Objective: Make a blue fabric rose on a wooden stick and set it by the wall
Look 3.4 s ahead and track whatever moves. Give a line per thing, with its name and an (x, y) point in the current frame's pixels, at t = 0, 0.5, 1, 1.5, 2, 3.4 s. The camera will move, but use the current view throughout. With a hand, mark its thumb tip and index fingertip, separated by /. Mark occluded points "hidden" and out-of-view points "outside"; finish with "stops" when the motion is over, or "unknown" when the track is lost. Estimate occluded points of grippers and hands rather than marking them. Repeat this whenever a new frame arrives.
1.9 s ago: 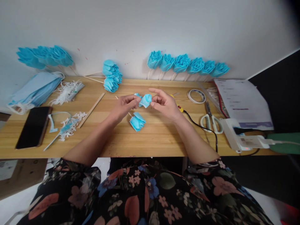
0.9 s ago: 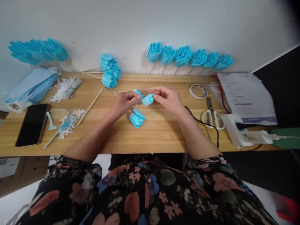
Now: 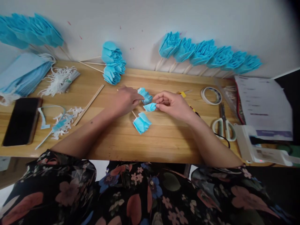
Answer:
blue fabric petal: (150, 108) (148, 104) (164, 92) (149, 106) stops
right hand: (155, 107)/(153, 101) (153, 102)/(151, 102) (168, 89)/(169, 86) (154, 103)/(153, 98) (154, 102)/(152, 101) (157, 103)/(147, 102)

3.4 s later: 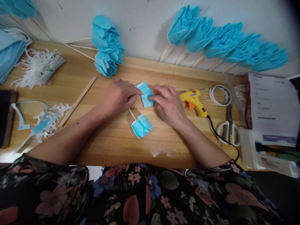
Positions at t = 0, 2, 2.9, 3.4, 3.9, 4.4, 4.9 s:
white tape roll: (220, 95) (220, 95) (221, 93) (203, 116) (209, 118) (160, 59) (154, 67)
left hand: (136, 94)/(141, 95) (135, 102)/(141, 102) unknown

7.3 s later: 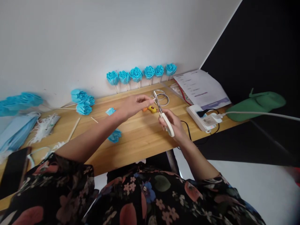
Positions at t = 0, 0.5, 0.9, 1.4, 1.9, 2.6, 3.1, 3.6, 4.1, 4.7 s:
white-handled scissors: (162, 115) (168, 102) stops
short strip of white tape: (153, 101) (129, 108) (120, 108) (119, 116) (117, 117) stops
left hand: (154, 99)/(152, 105) (131, 111)/(128, 113) (122, 109)/(122, 113) (107, 119)/(112, 119) (107, 122)/(115, 123) (111, 122)/(115, 123) stops
right hand: (156, 120)/(158, 113) (159, 102)/(164, 101) (119, 105)/(123, 107) (118, 112)/(125, 115) (119, 114)/(121, 116) (118, 117)/(120, 118) (118, 116)/(119, 118) (119, 117)/(120, 117) (117, 110)/(117, 112) (122, 116)/(119, 118)

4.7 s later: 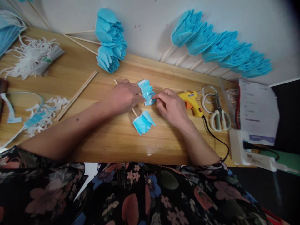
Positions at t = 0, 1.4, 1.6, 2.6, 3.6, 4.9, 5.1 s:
right hand: (158, 100)/(151, 100) (159, 100)/(151, 97) (158, 100)/(150, 99) (154, 105)/(148, 106) (159, 99)/(151, 96) (158, 100)/(151, 98) (153, 102)/(151, 104)

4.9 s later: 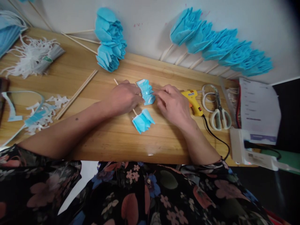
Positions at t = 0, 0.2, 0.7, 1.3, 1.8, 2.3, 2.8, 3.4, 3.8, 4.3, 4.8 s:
right hand: (158, 99)/(151, 97) (153, 101)/(150, 102) (150, 102)/(150, 104) (152, 102)/(151, 104) (150, 102)/(151, 103) (150, 102)/(151, 103) (151, 101)/(151, 103) (154, 100)/(151, 101) (157, 101)/(152, 102) (158, 100)/(150, 99) (154, 99)/(150, 98)

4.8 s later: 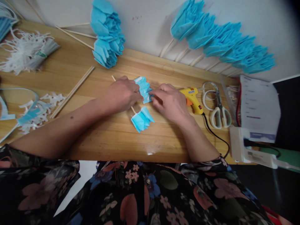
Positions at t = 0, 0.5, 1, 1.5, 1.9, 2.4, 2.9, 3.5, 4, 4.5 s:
left hand: (138, 98)/(138, 101) (137, 99)/(137, 101) (137, 98)/(138, 101) (141, 96)/(143, 98) (141, 97)/(143, 98) (141, 98)/(143, 99) (143, 98)/(145, 100) (141, 104)/(143, 105) (140, 104)/(142, 106) (141, 102)/(142, 104)

